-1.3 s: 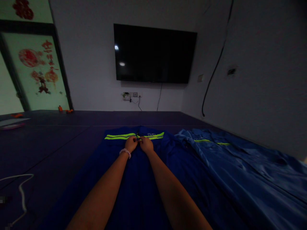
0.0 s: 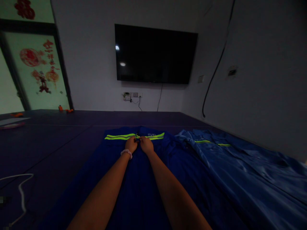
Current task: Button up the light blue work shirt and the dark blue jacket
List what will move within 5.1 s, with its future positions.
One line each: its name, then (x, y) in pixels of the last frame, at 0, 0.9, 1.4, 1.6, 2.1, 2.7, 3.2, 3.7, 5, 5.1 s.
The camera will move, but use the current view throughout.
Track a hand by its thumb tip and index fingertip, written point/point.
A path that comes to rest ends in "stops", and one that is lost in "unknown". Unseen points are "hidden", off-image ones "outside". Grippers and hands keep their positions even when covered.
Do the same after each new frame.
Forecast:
left hand: (138, 142)/(137, 142) (136, 151)/(138, 151) (134, 156)/(139, 155) (134, 156)/(139, 156) (136, 153)/(139, 155) stops
right hand: (142, 141)/(139, 139) (140, 154)/(138, 151) (137, 158)/(142, 158) (139, 158)/(141, 159) (141, 153)/(139, 155) stops

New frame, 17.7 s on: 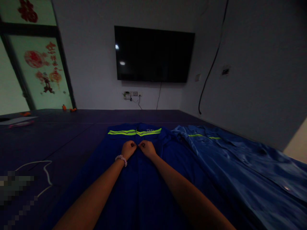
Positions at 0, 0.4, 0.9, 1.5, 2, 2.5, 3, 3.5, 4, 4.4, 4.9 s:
left hand: (135, 146)/(137, 147) (136, 147)/(137, 148) (136, 147)/(137, 148) (136, 149)/(136, 148) (138, 148)/(136, 148) (136, 144)/(136, 147) (136, 144)/(137, 148) (136, 143)/(136, 148) (136, 155)/(136, 161) (138, 169)/(140, 170) (138, 168)/(140, 168)
right hand: (139, 146)/(138, 147) (140, 146)/(139, 147) (140, 146)/(139, 147) (140, 146)/(138, 147) (140, 146)/(138, 146) (140, 145)/(138, 146) (138, 148)/(138, 146) (138, 148)/(138, 146) (142, 158)/(142, 153) (137, 166)/(144, 168) (143, 165)/(141, 167)

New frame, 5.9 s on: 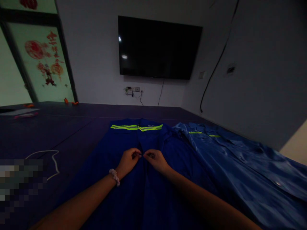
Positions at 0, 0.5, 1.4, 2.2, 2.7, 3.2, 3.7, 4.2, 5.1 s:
left hand: (139, 156)/(142, 155) (139, 157)/(142, 154) (139, 157)/(142, 156) (139, 158)/(141, 160) (140, 156)/(142, 158) (141, 156)/(141, 158) (141, 157)/(141, 159) (139, 158)/(142, 159) (140, 158)/(141, 162)

